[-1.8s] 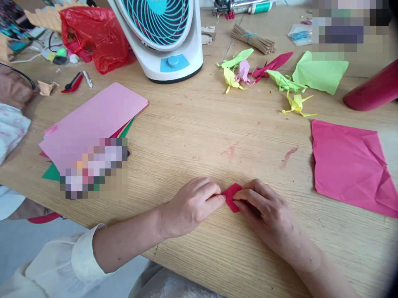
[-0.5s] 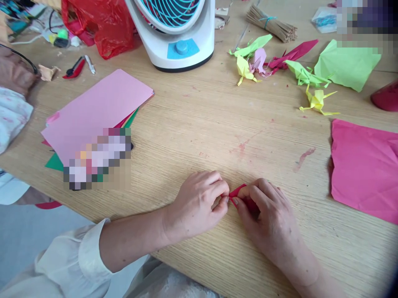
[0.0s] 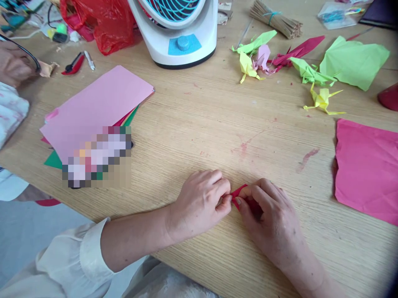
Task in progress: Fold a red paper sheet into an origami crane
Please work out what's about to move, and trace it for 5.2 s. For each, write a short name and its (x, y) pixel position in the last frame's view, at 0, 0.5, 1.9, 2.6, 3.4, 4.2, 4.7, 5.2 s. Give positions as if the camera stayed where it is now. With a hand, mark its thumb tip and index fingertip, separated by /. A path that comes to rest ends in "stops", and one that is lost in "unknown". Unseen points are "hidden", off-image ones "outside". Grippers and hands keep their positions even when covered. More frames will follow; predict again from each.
folded red origami paper: (241, 196) (241, 196) (243, 196) (243, 197) (243, 198) (244, 197) (249, 195) (249, 199)
left hand: (224, 193)/(222, 199) (223, 202)/(225, 203) (215, 214)/(232, 200) (214, 213)/(232, 199) (216, 215)/(234, 197) (218, 217)/(232, 199) (225, 218)/(239, 199) (217, 210)/(235, 194)
right hand: (240, 199)/(239, 203) (240, 198)/(241, 203) (248, 224)/(234, 203) (250, 223)/(237, 202) (249, 223)/(236, 201) (254, 221)/(240, 201) (256, 222)/(245, 204) (264, 219)/(253, 205)

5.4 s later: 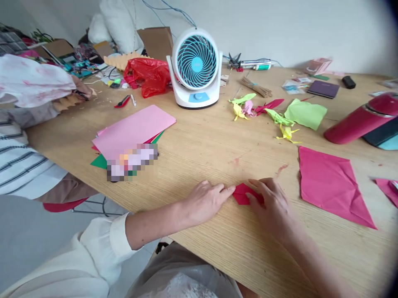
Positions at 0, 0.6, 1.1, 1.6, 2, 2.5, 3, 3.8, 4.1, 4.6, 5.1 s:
folded red origami paper: (244, 195) (241, 190) (236, 195) (236, 195) (237, 193) (237, 192) (234, 192) (236, 197) (237, 194) (236, 196) (239, 200)
left hand: (223, 198)/(233, 189) (237, 179)/(237, 179) (245, 186)/(241, 182) (244, 182)/(235, 186) (245, 184)/(234, 185) (246, 180)/(233, 183) (242, 174)/(228, 184) (244, 190)/(233, 193) (243, 194)/(238, 196) (242, 196)/(232, 197) (246, 200)/(232, 197)
right hand: (251, 193)/(247, 184) (248, 184)/(246, 188) (236, 191)/(236, 197) (235, 192)/(236, 200) (232, 193)/(237, 201) (234, 191)/(236, 202) (231, 192)/(237, 209) (245, 187)/(242, 189) (244, 187)/(244, 190) (243, 186)/(245, 192) (252, 182)/(248, 197)

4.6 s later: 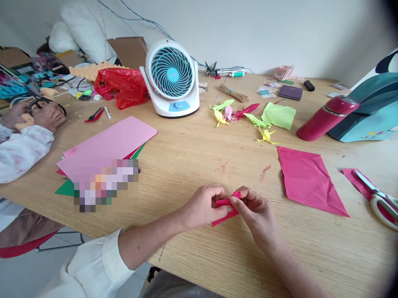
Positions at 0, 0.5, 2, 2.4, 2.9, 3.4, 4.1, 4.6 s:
folded red origami paper: (226, 208) (229, 212) (231, 197) (230, 204) (230, 207) (224, 188) (229, 184) (232, 185)
left hand: (232, 207)/(222, 210) (235, 211)/(222, 209) (234, 201)/(230, 200) (231, 205)/(223, 206) (235, 209)/(222, 209) (229, 188)/(224, 192) (232, 196)/(227, 199) (231, 192)/(229, 197)
right hand: (231, 197)/(234, 202) (240, 191)/(237, 207) (236, 190)/(238, 197) (233, 194)/(240, 203) (235, 194)/(238, 208) (230, 200)/(230, 205) (230, 199)/(233, 207) (234, 197)/(234, 206)

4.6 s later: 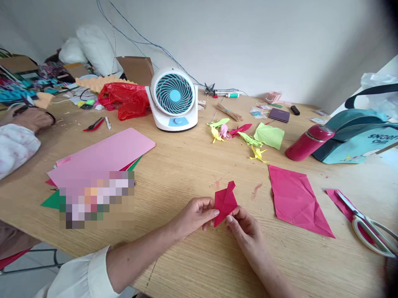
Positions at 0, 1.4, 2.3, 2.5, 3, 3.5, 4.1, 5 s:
folded red origami paper: (225, 203) (223, 206) (225, 206) (225, 206) (225, 207) (224, 207) (223, 210) (221, 213)
left hand: (224, 211)/(222, 215) (227, 220)/(221, 202) (215, 211)/(221, 201) (214, 210)/(221, 201) (215, 210)/(220, 203) (215, 211)/(220, 201) (216, 206)/(216, 202) (213, 212)/(219, 203)
right hand: (228, 216)/(227, 225) (231, 218)/(230, 201) (231, 217)/(229, 213) (232, 217)/(230, 213) (231, 218)/(229, 210) (228, 220)/(227, 205) (231, 219)/(229, 204) (230, 219)/(229, 209)

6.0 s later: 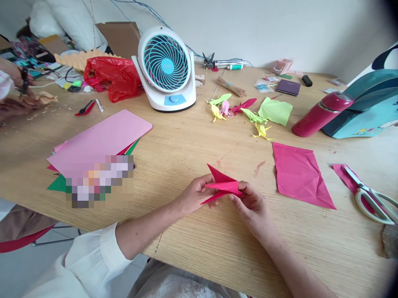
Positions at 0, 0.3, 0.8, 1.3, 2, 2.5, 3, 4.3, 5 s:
folded red origami paper: (223, 185) (224, 192) (231, 197) (222, 210) (228, 214) (227, 213) (229, 211) (229, 207) (230, 207)
left hand: (225, 189)/(225, 189) (224, 193)/(217, 171) (216, 195)/(230, 192) (221, 203)/(223, 203) (222, 204)/(228, 207) (224, 204)/(226, 205) (222, 202)/(218, 204) (219, 215)/(227, 206) (224, 236)/(231, 209)
right hand: (231, 195)/(230, 189) (233, 195)/(232, 195) (243, 191)/(242, 180) (239, 199)/(226, 192) (238, 217)/(228, 207) (238, 209)/(234, 211) (241, 207)/(243, 206) (239, 219)/(231, 206) (239, 222)/(232, 203)

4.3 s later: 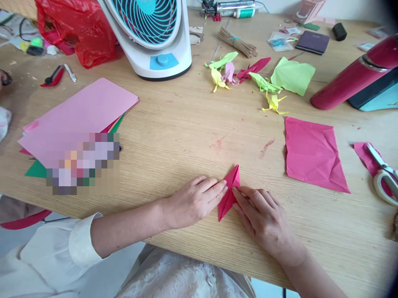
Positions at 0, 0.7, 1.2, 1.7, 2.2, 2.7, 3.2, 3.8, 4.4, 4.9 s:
left hand: (217, 202)/(227, 191) (222, 221)/(231, 194) (228, 230)/(231, 191) (238, 233)/(230, 189) (243, 237)/(230, 190) (221, 233)/(234, 203) (216, 252)/(237, 217) (221, 233)/(236, 209) (224, 248)/(245, 209) (230, 238)/(244, 200)
right hand: (239, 204)/(231, 191) (239, 207)/(233, 188) (238, 209)/(232, 189) (237, 209)/(234, 185) (237, 205)/(234, 177) (232, 211)/(230, 179) (237, 205)/(229, 179) (233, 213)/(229, 178) (236, 206)/(230, 179) (239, 204)/(230, 177)

